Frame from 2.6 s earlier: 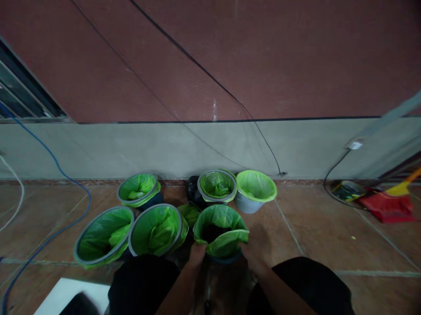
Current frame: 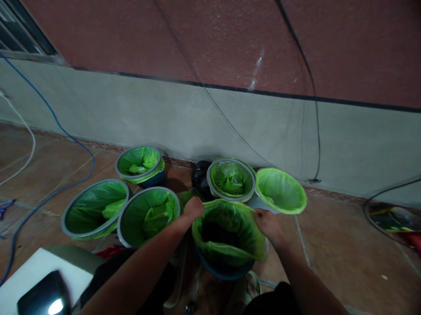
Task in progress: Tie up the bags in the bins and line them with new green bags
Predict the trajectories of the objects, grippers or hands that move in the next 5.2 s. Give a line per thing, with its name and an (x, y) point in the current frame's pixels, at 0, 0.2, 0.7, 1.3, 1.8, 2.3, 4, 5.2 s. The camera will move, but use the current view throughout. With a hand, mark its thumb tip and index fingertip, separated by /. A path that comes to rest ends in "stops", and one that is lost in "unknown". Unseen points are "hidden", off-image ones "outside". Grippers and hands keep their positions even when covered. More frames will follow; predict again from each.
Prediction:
green trash bag with white drawstring: (228, 233) (228, 235) (228, 232) (231, 231) (235, 229) (235, 231) (234, 233) (237, 235)
left hand: (200, 206)/(202, 208) (196, 205)/(198, 207) (192, 203)/(195, 202) (198, 203)/(200, 206) (198, 199)/(202, 200) (199, 201)/(202, 200) (203, 202)/(207, 201) (209, 199)/(213, 200)
right hand: (254, 212)/(252, 219) (257, 214)/(255, 222) (264, 214)/(260, 216) (257, 210)/(252, 213) (221, 260)/(217, 239) (233, 282)/(236, 273) (269, 240)/(261, 228) (268, 250)/(261, 245)

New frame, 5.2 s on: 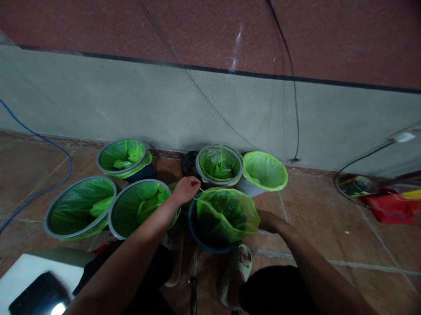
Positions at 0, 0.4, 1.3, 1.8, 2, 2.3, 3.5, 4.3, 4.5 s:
green trash bag with white drawstring: (227, 214) (223, 215) (219, 218) (221, 216) (219, 219) (215, 221) (219, 219) (214, 221) (215, 222)
left hand: (198, 185)/(202, 186) (211, 193)/(214, 184) (219, 217)/(219, 218) (226, 192)/(229, 186) (234, 192)/(234, 183) (230, 185)/(230, 176) (232, 220)/(230, 229) (218, 205)/(219, 210) (215, 210)/(218, 212)
right hand: (255, 224)/(249, 221) (245, 217)/(242, 221) (248, 197)/(246, 200) (262, 180)/(258, 182) (223, 204)/(220, 196) (209, 208)/(211, 215) (221, 184)/(217, 179) (219, 217)/(226, 222) (224, 216)/(226, 223)

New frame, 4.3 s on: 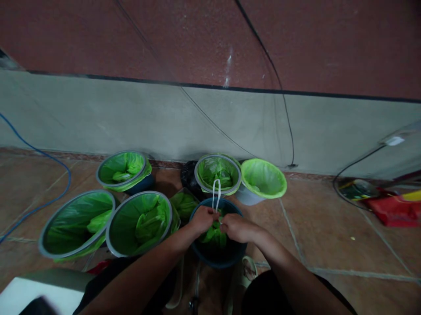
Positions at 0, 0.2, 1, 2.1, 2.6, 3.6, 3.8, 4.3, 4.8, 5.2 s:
left hand: (218, 216)/(220, 221) (215, 221)/(219, 223) (219, 220)/(222, 219) (216, 216)/(215, 222) (216, 220)/(218, 223) (218, 215)/(215, 223) (222, 206)/(219, 218) (228, 222)/(224, 224) (222, 217)/(220, 217) (222, 218)/(219, 215)
right hand: (220, 229)/(228, 234) (225, 227)/(228, 234) (226, 222)/(219, 225) (229, 220)/(230, 216) (220, 222)/(219, 222) (226, 219)/(217, 217) (226, 217)/(221, 216) (217, 207)/(216, 209) (222, 214)/(219, 218) (220, 219)/(223, 224)

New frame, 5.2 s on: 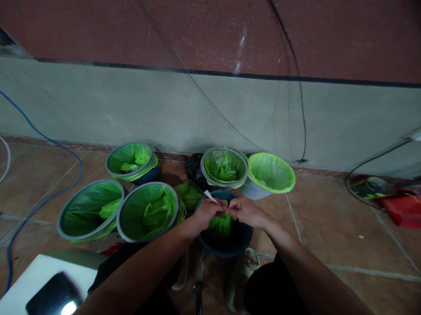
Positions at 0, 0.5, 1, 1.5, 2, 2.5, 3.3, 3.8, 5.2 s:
left hand: (228, 209)/(225, 207) (223, 212)/(226, 210) (222, 211)/(226, 209) (224, 212)/(224, 211) (221, 214)/(225, 213) (223, 215)/(224, 211) (223, 214)/(224, 209) (222, 214)/(224, 210) (223, 218)/(223, 216)

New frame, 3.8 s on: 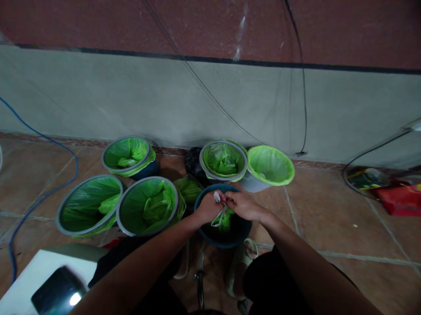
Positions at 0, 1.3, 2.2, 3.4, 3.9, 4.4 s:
green trash bag with white drawstring: (223, 219) (226, 213) (222, 220) (113, 198) (144, 131) (163, 157)
left hand: (222, 207)/(224, 203) (223, 211)/(223, 209) (221, 212)/(222, 211) (172, 170)/(171, 169) (148, 155)/(156, 159) (160, 160)/(163, 164)

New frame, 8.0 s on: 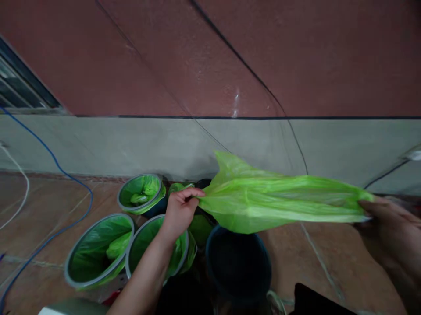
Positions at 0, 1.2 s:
empty green trash bag: (276, 198) outside
left hand: (199, 201)/(207, 198) outside
right hand: (360, 200)/(361, 205) outside

